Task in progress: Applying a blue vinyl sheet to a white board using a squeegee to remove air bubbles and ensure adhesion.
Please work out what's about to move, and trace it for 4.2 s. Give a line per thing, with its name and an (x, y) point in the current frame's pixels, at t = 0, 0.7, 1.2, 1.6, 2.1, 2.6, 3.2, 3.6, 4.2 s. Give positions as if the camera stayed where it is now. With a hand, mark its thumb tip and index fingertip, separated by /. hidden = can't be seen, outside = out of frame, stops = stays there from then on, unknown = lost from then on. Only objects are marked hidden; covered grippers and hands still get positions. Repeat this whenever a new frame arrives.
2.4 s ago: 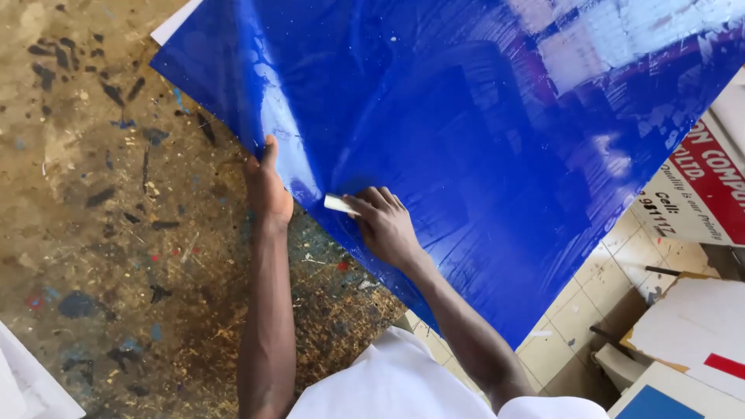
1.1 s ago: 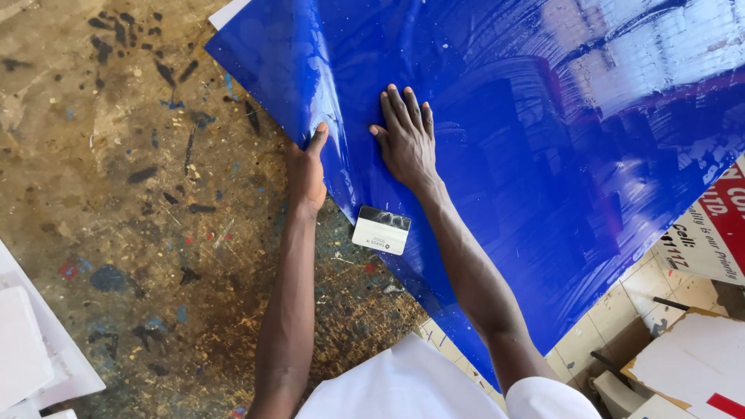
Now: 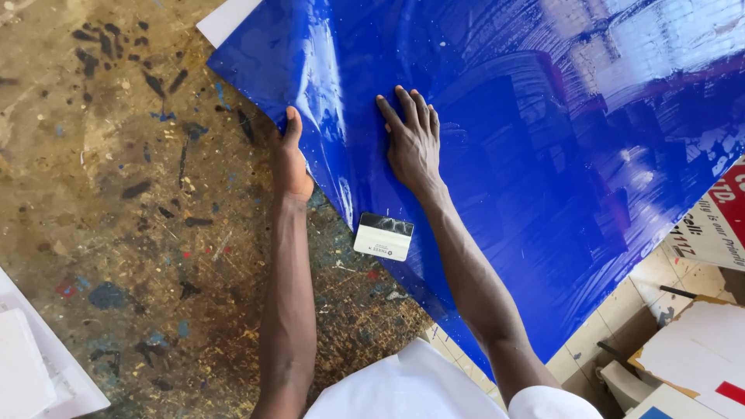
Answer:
white squeegee with black edge: (383, 236) (379, 235) (423, 189) (422, 158) (430, 150) (426, 153) stops
blue vinyl sheet: (518, 128) (525, 120) (537, 124) (529, 119) (528, 117) (534, 119) (528, 112) stops
left hand: (293, 89)/(287, 96) (334, 138)/(310, 132) (256, 139)/(313, 117) (277, 112)/(306, 102) (305, 162)/(327, 165) (334, 158)/(355, 155) (296, 128)/(324, 113) (297, 115)/(334, 83) (300, 110)/(339, 83)
right hand: (386, 122)/(379, 97) (380, 252)/(380, 214) (424, 181)/(430, 157) (424, 147)/(429, 123) (432, 139)/(440, 113) (432, 143)/(439, 116) (429, 146)/(435, 119) stops

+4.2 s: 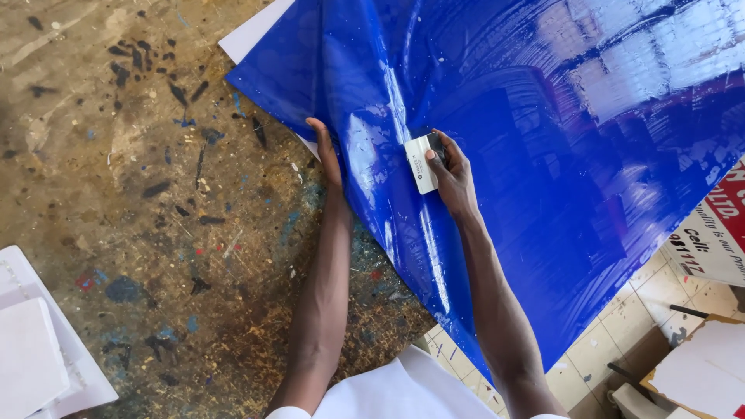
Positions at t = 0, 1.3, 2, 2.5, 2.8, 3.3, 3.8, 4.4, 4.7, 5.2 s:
white squeegee with black edge: (425, 163) (515, 43) (367, 150) (381, 76) (345, 143) (373, 134) (489, 116) (448, 155) (397, 260) (331, 203)
blue vinyl sheet: (518, 122) (518, 134) (517, 124) (503, 123) (505, 131) (492, 124) (495, 134) (486, 144) (478, 150) (484, 132)
left hand: (309, 119)/(345, 95) (270, 133)/(277, 121) (269, 119)/(255, 120) (265, 128)/(253, 130) (263, 123)/(266, 114) (264, 119)/(272, 109) (278, 132)/(277, 121) (276, 134)/(284, 116) (274, 137)/(289, 118) (275, 136)/(283, 126)
right hand: (425, 153)/(430, 130) (517, 61)/(518, 50) (383, 159)/(373, 149) (398, 94)/(391, 79) (372, 158)/(353, 151) (387, 154)/(384, 136) (495, 142)/(499, 117) (467, 175)/(457, 156) (422, 274)/(402, 263) (350, 213)/(340, 198)

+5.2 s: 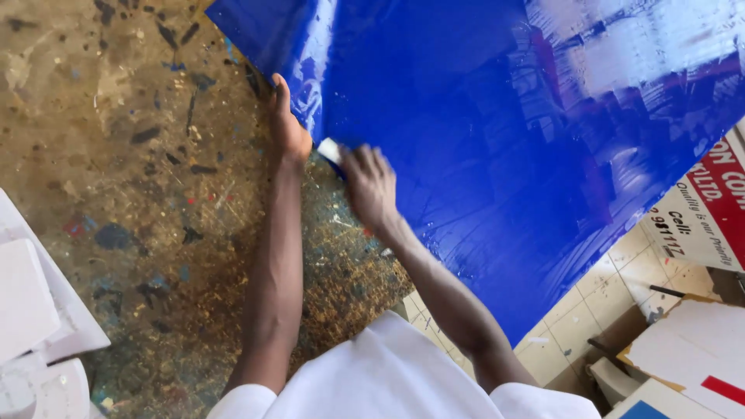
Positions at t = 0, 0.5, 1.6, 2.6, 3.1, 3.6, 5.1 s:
white squeegee with black edge: (332, 152) (378, 50) (335, 74) outside (301, 59) (286, 35) (262, 13)
blue vinyl sheet: (489, 81) (492, 64) (502, 69) (497, 64) (502, 52) (523, 37) (522, 42)
left hand: (277, 77)/(284, 72) (233, 30)/(239, 21) outside outside outside outside outside
right hand: (351, 164)/(342, 148) (399, 70)/(393, 53) (340, 86)/(337, 77) outside (321, 73)/(310, 71) (311, 55)/(300, 35) (288, 38)/(277, 27)

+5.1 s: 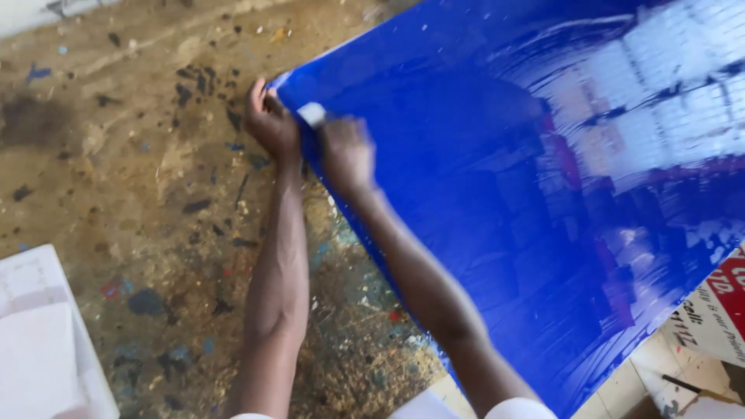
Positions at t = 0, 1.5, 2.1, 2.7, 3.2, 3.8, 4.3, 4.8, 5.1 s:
white squeegee with black edge: (313, 115) (441, 128) (346, 215) (307, 177) (268, 201) (355, 249) (462, 219) (507, 133) (545, 88)
blue vinyl sheet: (547, 163) (535, 167) (530, 161) (554, 167) stops
left hand: (268, 92)/(259, 78) (264, 96)/(253, 82) (260, 97)/(249, 81) (301, 215)/(314, 218) (269, 220)/(283, 226) (216, 197)/(206, 198) (383, 185)/(376, 159) (469, 149)/(455, 119) (469, 132)/(455, 104)
right hand: (333, 136)/(324, 126) (438, 141)/(449, 137) (350, 226)/(357, 213) (310, 180)/(313, 175) (256, 216)/(265, 208) (353, 264)/(356, 253) (466, 227)/(466, 209) (514, 143)/(515, 136) (544, 104)/(551, 96)

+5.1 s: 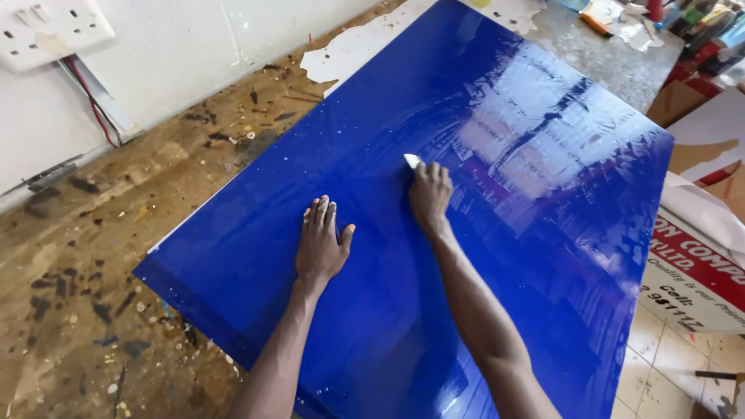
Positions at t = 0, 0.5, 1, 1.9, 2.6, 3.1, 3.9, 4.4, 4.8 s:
white squeegee with black edge: (413, 163) (404, 143) (291, 181) (380, 135) (334, 161) (216, 214) (333, 166) (256, 187) (138, 266)
left hand: (353, 226)/(334, 204) (327, 221)/(314, 195) (308, 214)/(295, 192) (311, 257)/(306, 237) (260, 262)/(245, 243) (208, 267)/(199, 250) (267, 279)/(246, 258) (80, 315)/(87, 291) (66, 328)/(70, 306)
right hand: (419, 176)/(421, 168) (410, 154)/(410, 152) (294, 189)/(289, 181) (388, 150)/(392, 143) (344, 175)/(350, 173) (216, 223)/(221, 217) (344, 181)/(346, 175) (263, 198)/(279, 181) (158, 275)/(150, 268)

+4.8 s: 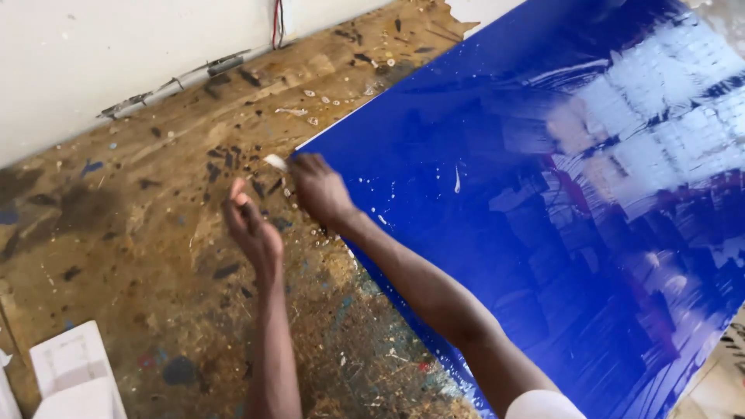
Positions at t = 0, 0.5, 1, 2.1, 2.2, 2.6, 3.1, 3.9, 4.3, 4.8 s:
white squeegee with black edge: (278, 163) (310, 164) (261, 206) (329, 182) (313, 207) (437, 110) (293, 205) (542, 164) (373, 221) (448, 153)
left hand: (240, 196)/(240, 179) (288, 205)/(298, 205) (262, 235)/(278, 247) (245, 197)/(233, 185) (246, 196)/(238, 184) (234, 221)/(235, 211) (294, 231)/(309, 236) (265, 215)/(244, 200) (342, 190)/(342, 179) (308, 175)/(302, 161)
right hand: (292, 175)/(286, 167) (310, 167)/(311, 161) (260, 216)/(264, 215) (349, 198)/(346, 187) (323, 224)/(324, 220) (450, 128)/(453, 112) (298, 197)/(301, 193) (542, 176)/(546, 166) (392, 235)/(386, 238) (297, 251)/(293, 248)

